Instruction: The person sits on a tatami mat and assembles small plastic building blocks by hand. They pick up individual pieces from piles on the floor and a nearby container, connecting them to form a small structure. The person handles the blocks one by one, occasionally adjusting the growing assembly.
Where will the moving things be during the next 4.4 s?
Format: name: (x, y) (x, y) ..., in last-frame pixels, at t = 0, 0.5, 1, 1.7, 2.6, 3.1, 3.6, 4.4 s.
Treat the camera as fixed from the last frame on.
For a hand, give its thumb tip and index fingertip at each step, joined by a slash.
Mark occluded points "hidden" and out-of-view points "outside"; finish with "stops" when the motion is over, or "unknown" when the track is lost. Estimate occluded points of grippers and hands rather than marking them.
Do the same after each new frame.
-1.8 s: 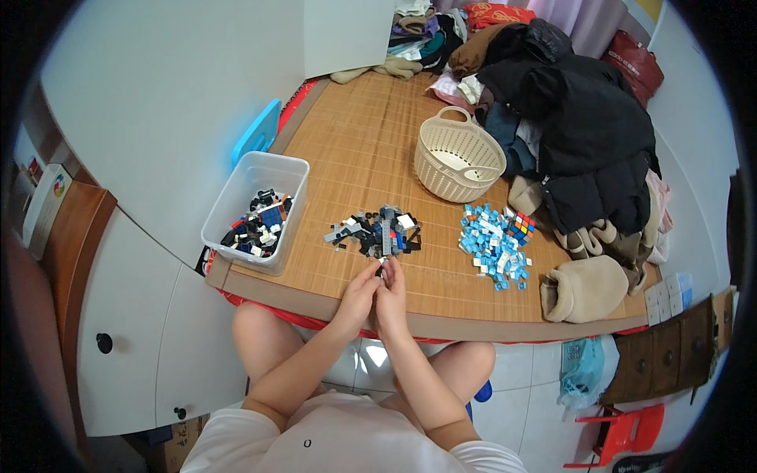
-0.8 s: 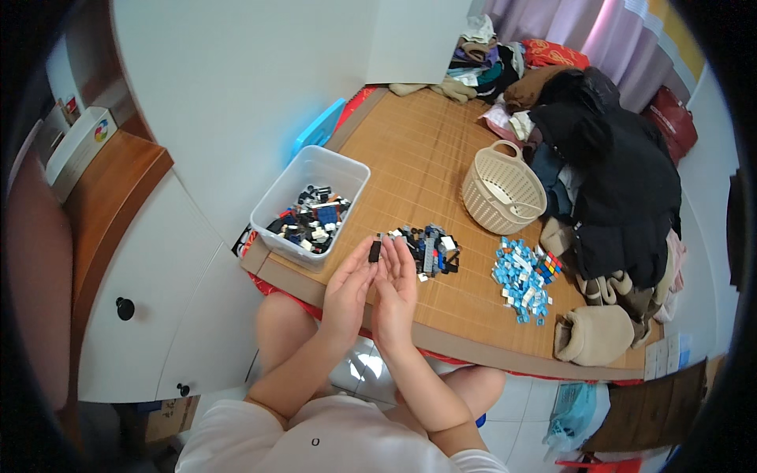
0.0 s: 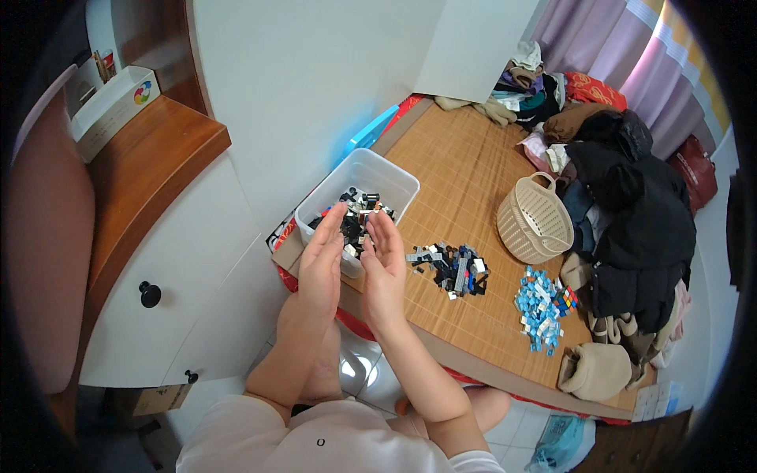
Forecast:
small black and white building blocks: hidden hidden (449, 293) (444, 299) (445, 301) (445, 305) (439, 292) (363, 228)
left hand: (338, 237)/(341, 206) (404, 273)/(413, 249) (418, 280)/(422, 264) (431, 303)/(443, 288) (439, 312)/(444, 294) (438, 315)/(444, 298) (429, 307)/(436, 285) (356, 247)/(363, 220)
right hand: (366, 253)/(382, 213) (417, 283)/(431, 256) (446, 311)/(459, 291) (436, 316)/(451, 297) (437, 317)/(449, 297) (435, 322)/(448, 301) (428, 317)/(445, 289) (359, 262)/(371, 225)

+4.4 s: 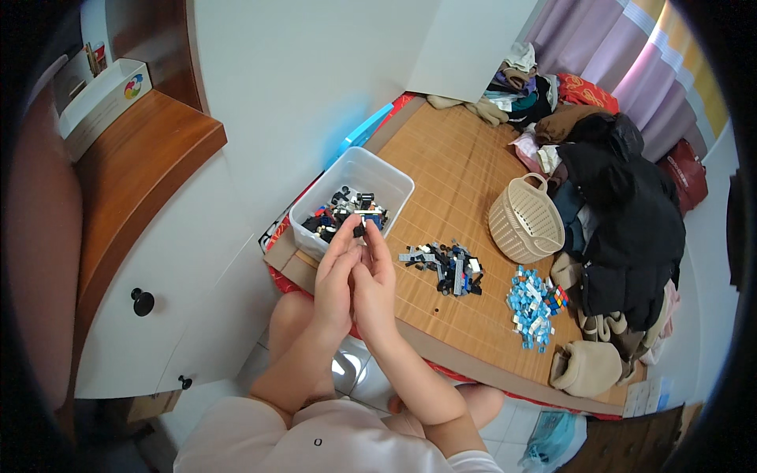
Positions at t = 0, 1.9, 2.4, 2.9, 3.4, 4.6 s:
long grey building plate: (412, 257) (437, 277) (437, 297) (444, 306) (444, 305) (398, 255)
left hand: (353, 249)/(359, 221) (419, 294)/(428, 274) (422, 307)/(431, 290) (436, 311)/(439, 295) (435, 309)/(440, 297) (385, 270)/(390, 242)
right hand: (355, 264)/(367, 226) (437, 312)/(451, 293) (433, 329)/(451, 309) (433, 321)/(446, 302) (431, 320)/(445, 299) (393, 281)/(401, 246)

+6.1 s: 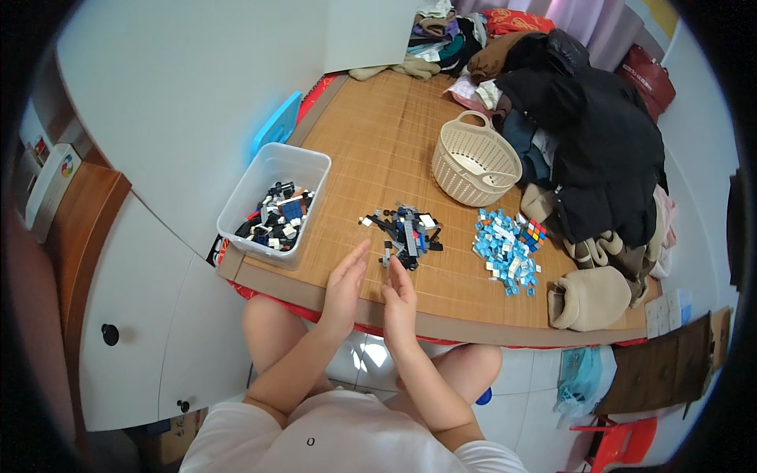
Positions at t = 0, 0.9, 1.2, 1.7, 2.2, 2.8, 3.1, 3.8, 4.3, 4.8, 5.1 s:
thin black and grey building blocks: (387, 254) (398, 266) (399, 269) (400, 268) (398, 267) (365, 248) (302, 224) hidden hidden hidden hidden
left hand: (361, 264)/(366, 244) (388, 275)/(393, 256) (394, 277)/(398, 259) (394, 276)/(397, 257) (392, 276)/(396, 256) (355, 267)/(358, 239) (291, 246)/(292, 211) (256, 240)/(257, 208) (369, 264)/(369, 241) (381, 266)/(379, 247) (390, 269)/(390, 250)
right hand: (384, 287)/(393, 258) (390, 287)/(404, 264) (393, 285)/(403, 264) (394, 287)/(403, 264) (393, 290)/(403, 263) (363, 283)/(372, 247) (306, 260)/(312, 219) (292, 257)/(298, 218) (397, 288)/(409, 263) (411, 284)/(427, 262) (399, 281)/(416, 257)

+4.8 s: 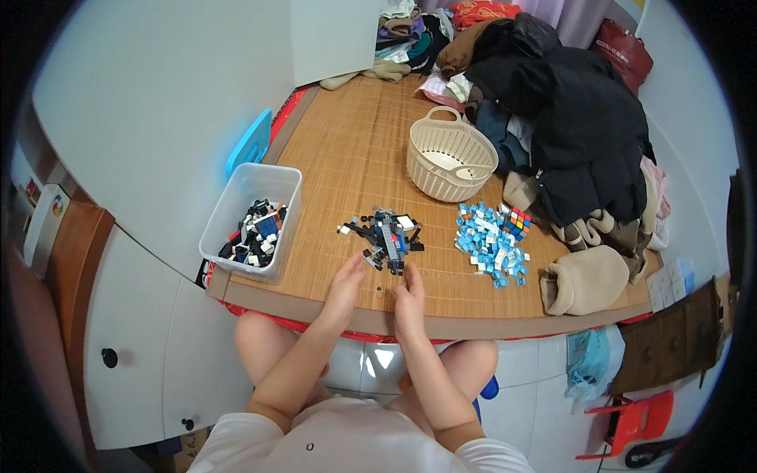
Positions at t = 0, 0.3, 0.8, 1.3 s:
left hand: (363, 272)/(360, 253) (372, 274)/(372, 255) (375, 276)/(378, 258) unknown
right hand: (395, 287)/(410, 263) (382, 285)/(398, 259) (378, 286)/(393, 260) (378, 287)/(390, 259)

